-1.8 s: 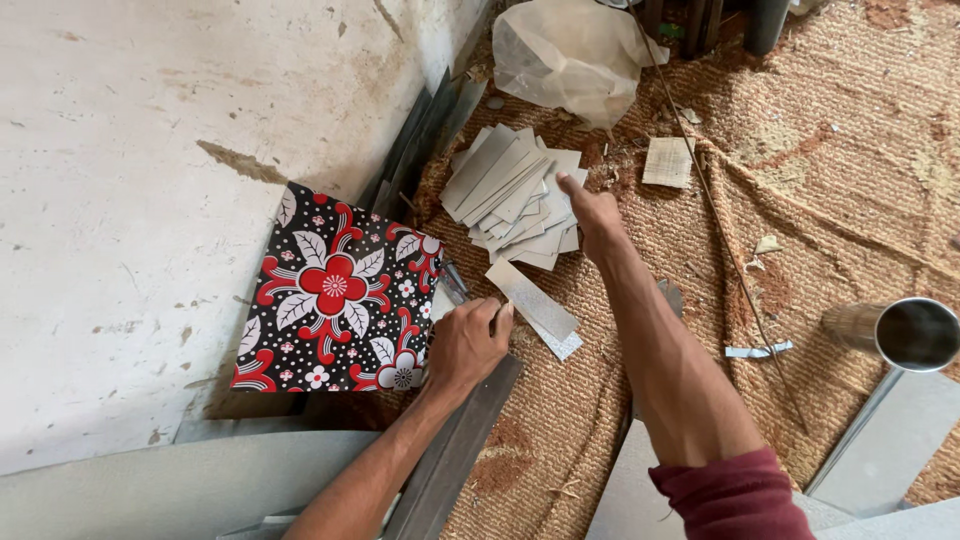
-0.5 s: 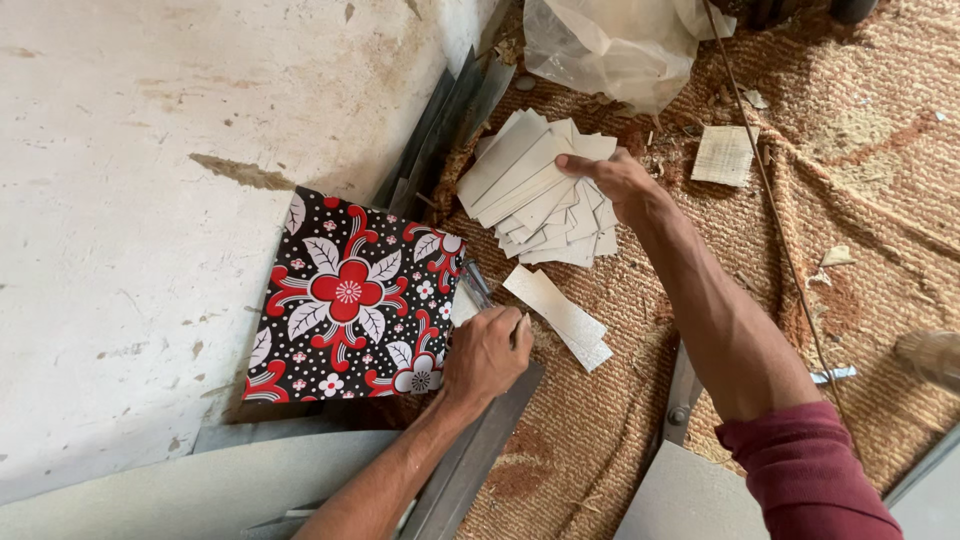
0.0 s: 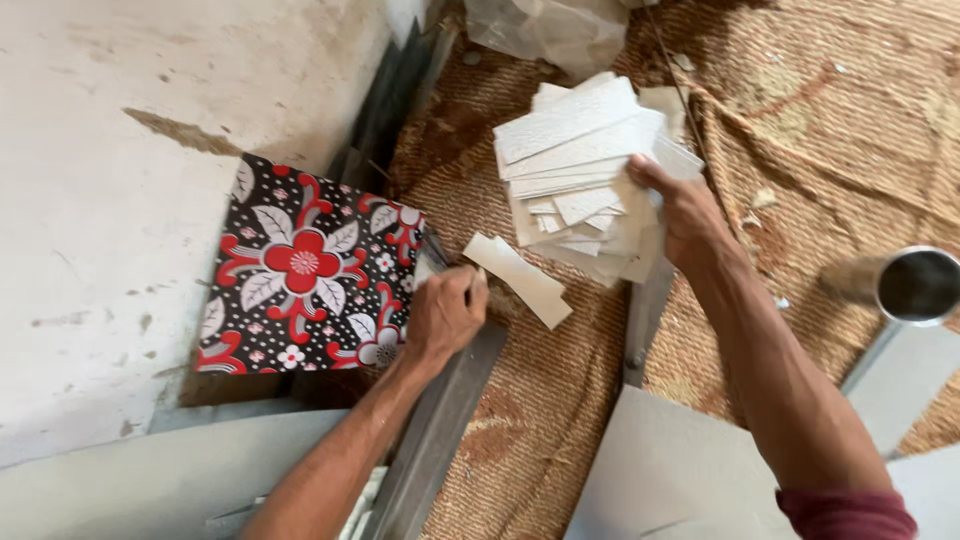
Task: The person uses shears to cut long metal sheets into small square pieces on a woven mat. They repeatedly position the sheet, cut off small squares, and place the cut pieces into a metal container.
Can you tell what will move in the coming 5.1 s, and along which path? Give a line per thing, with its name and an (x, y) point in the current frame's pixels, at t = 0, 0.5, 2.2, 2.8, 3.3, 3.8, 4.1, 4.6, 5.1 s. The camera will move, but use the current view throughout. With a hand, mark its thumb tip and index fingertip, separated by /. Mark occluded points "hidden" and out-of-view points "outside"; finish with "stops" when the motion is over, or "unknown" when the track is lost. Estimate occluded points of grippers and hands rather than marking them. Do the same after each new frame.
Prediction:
stack of rectangular metal strips: (588, 177) (896, 492) outside stops
left hand: (481, 273)/(472, 295) (468, 252)/(458, 264) unknown
right hand: (637, 167)/(631, 176) outside/(942, 485) outside outside outside outside outside outside outside

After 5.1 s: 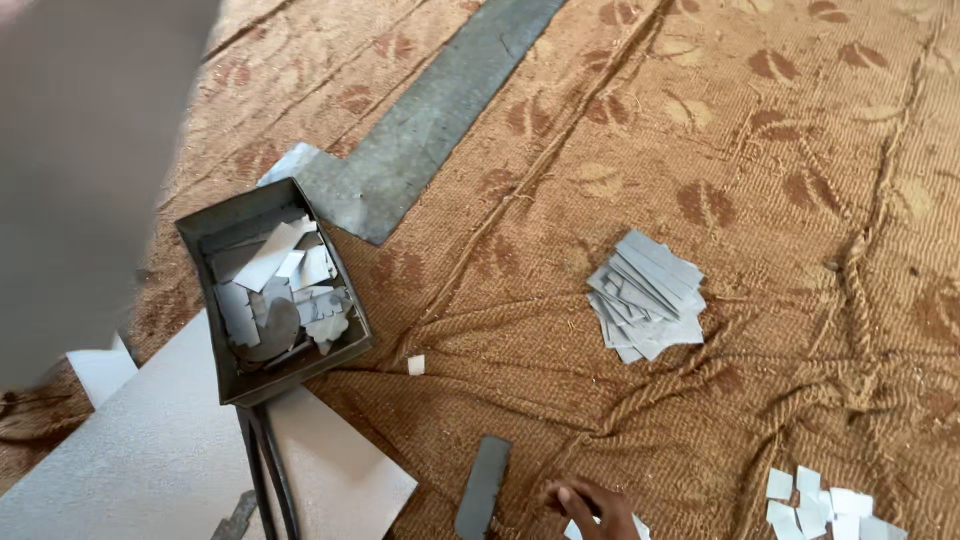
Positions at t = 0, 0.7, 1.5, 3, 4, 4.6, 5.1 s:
long metal sheet with notched corners: (82, 180) (485, 326) outside hidden hidden hidden hidden
bunch of small metal squares: (607, 530) (607, 530) (607, 530) outside outside outside outside
small pale metal square: (415, 364) (415, 364) (415, 364) (422, 362) (596, 538) outside hidden
left hand: (84, 266)/(36, 222) (509, 415)/(484, 391) (522, 385)/(533, 380) (422, 371)/(417, 354) outside/(607, 524) (559, 539)/(584, 537) outside
right hand: (568, 485)/(555, 490) (605, 447)/(590, 460) outside outside/(596, 525) outside outside outside

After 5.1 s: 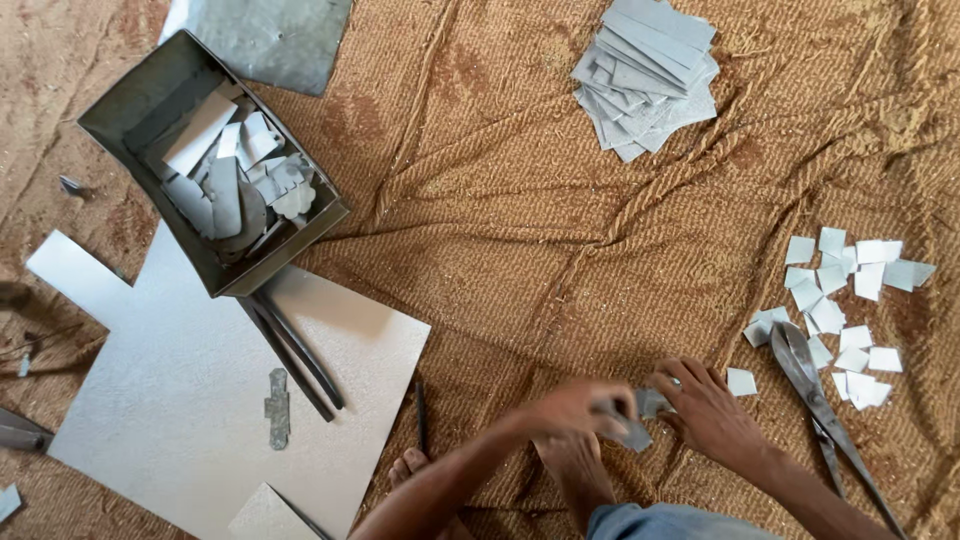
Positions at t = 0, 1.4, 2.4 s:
bunch of small metal squares: (654, 401) (881, 291) (881, 291)
small grey metal square: (634, 436) (663, 431) (663, 431)
small silver metal square: (741, 381) (741, 381) (767, 339)
left hand: (625, 432)/(630, 424) (806, 358)/(793, 296) (743, 356)/(758, 322)
right hand: (657, 419)/(648, 377) (892, 327)/outside (742, 407)/(768, 396)

